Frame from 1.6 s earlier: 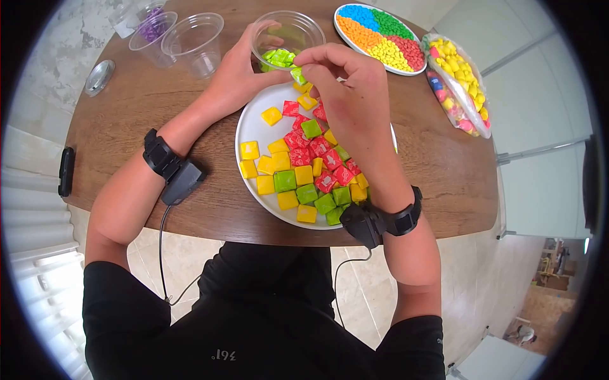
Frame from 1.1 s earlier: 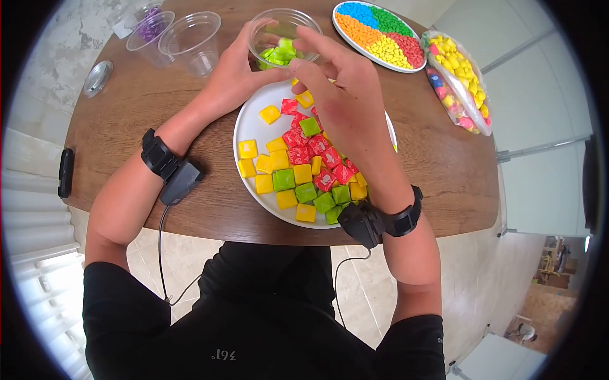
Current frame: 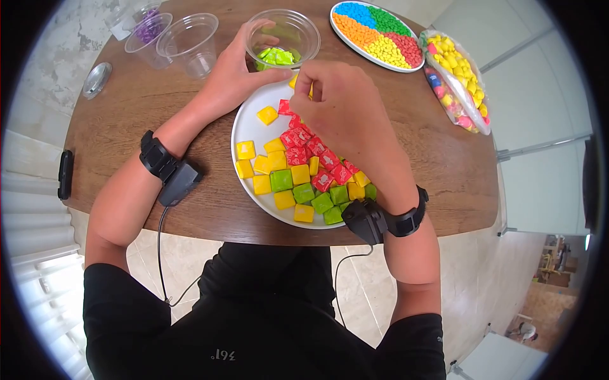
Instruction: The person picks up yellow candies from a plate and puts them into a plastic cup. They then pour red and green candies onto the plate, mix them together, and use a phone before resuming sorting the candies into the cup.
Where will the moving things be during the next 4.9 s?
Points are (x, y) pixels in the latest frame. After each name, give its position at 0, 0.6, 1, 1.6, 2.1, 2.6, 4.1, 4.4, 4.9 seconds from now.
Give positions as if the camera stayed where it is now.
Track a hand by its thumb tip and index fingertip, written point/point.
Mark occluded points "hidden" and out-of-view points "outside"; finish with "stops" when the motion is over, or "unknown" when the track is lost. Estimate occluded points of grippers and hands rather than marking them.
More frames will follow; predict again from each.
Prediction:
green square candy: hidden (299, 64) (290, 48) hidden hidden hidden hidden hidden hidden
yellow square candy: (267, 115) (267, 115) (267, 115) (267, 115) (267, 115) (267, 114) (261, 126) (263, 126) (270, 114)
right hand: (297, 99)/(309, 99) (309, 66)/(299, 55) (304, 65)/(307, 31) (281, 103)/(275, 95) (280, 121)/(276, 112) (281, 121)/(275, 112) (274, 119)/(276, 113) (273, 130)/(266, 115) (277, 116)/(281, 105)

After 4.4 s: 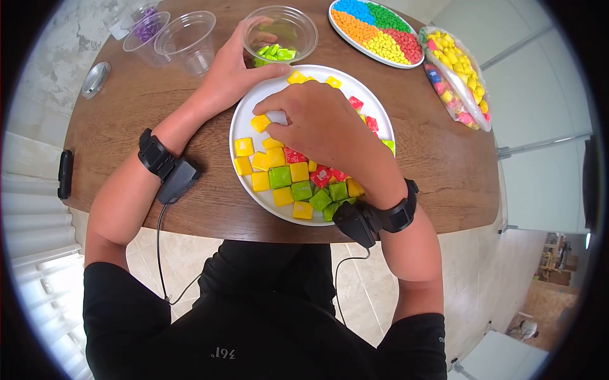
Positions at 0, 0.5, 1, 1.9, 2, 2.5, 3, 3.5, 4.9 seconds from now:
yellow square candy: (261, 123) (268, 110) (263, 119) stops
green square candy: (280, 177) (280, 177) (280, 177) (270, 132) (278, 106) (301, 39) (283, 43) hidden hidden
right hand: (271, 126)/(264, 112) (275, 112)/(279, 101) (286, 129)/(296, 131) (264, 151)/(280, 137) (267, 122)/(279, 112) (292, 65)/(298, 45) (266, 123)/(277, 117) (276, 171)/(288, 154) (289, 60)/(301, 75)

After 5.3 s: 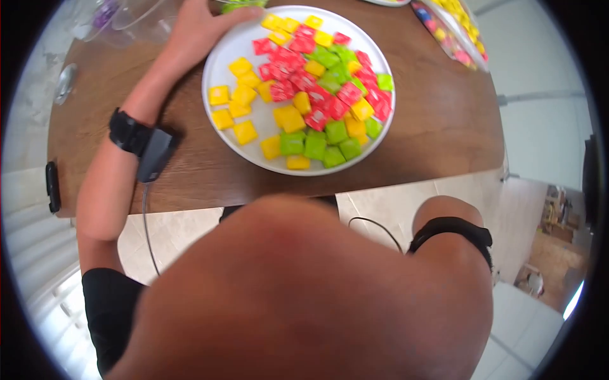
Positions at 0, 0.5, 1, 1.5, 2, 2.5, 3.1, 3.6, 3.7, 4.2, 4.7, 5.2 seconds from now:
clear plastic cup with green candies: (243, 4) outside outside outside outside stops
green square candy: hidden hidden hidden (320, 45) (337, 37) (298, 2) hidden hidden hidden hidden hidden hidden
green square candy: hidden hidden hidden hidden hidden (331, 55) (331, 55) (327, 52) (325, 50) (320, 28) hidden hidden
green square candy: hidden hidden hidden hidden hidden hidden hidden hidden hidden (327, 45) (328, 41) (320, 13)

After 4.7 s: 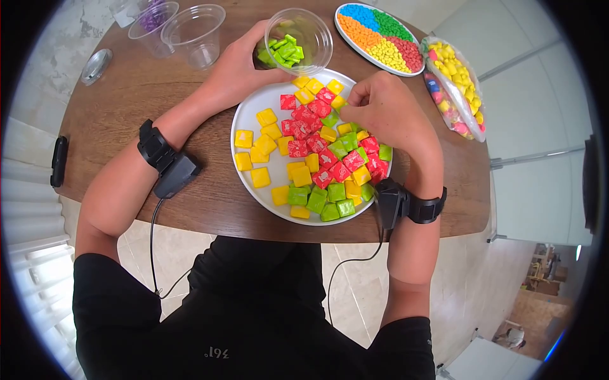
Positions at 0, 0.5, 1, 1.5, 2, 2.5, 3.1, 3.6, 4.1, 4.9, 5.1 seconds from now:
green square candy: (341, 111) (338, 86) (359, 72) (326, 73) hidden hidden hidden hidden hidden hidden hidden
green square candy: hidden hidden hidden hidden (342, 141) (342, 141) (339, 103) (340, 102) (348, 88) (346, 75) (348, 77)
right hand: (343, 114)/(359, 114) (340, 90)/(357, 99) (357, 77)/(379, 92) (324, 81)/(333, 102) (339, 109)/(359, 116) (335, 119)/(354, 118) (331, 127)/(349, 121) (335, 123)/(353, 120) (339, 108)/(360, 105) (339, 94)/(337, 86) (336, 101)/(341, 90)

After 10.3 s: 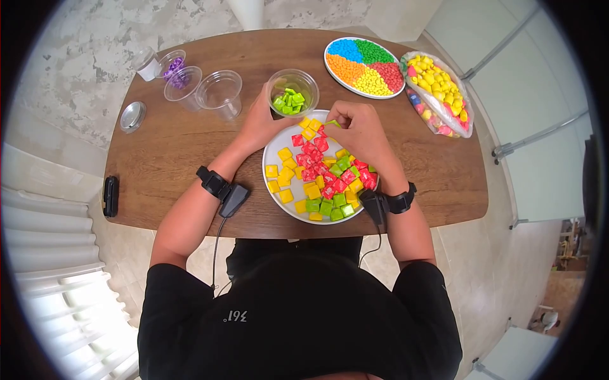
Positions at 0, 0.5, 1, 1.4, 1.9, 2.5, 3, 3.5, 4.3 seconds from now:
clear plastic cup with green candies: (292, 94) (287, 98) (284, 106) (289, 100) (293, 99) (290, 95) (290, 93) (291, 96) (293, 99)
green square candy: (332, 123) (344, 125) (350, 117) (333, 108) (323, 109) hidden hidden hidden hidden
green square candy: hidden hidden hidden hidden (349, 150) (349, 150) (349, 150) (348, 148) (319, 122)
right hand: (326, 128)/(333, 125) (334, 128)/(347, 125) (345, 120)/(353, 116) (333, 115)/(330, 106) (324, 117)/(327, 113) (354, 104)/(345, 102) (362, 149)/(352, 138) (356, 152)/(349, 143) (320, 128)/(323, 120)

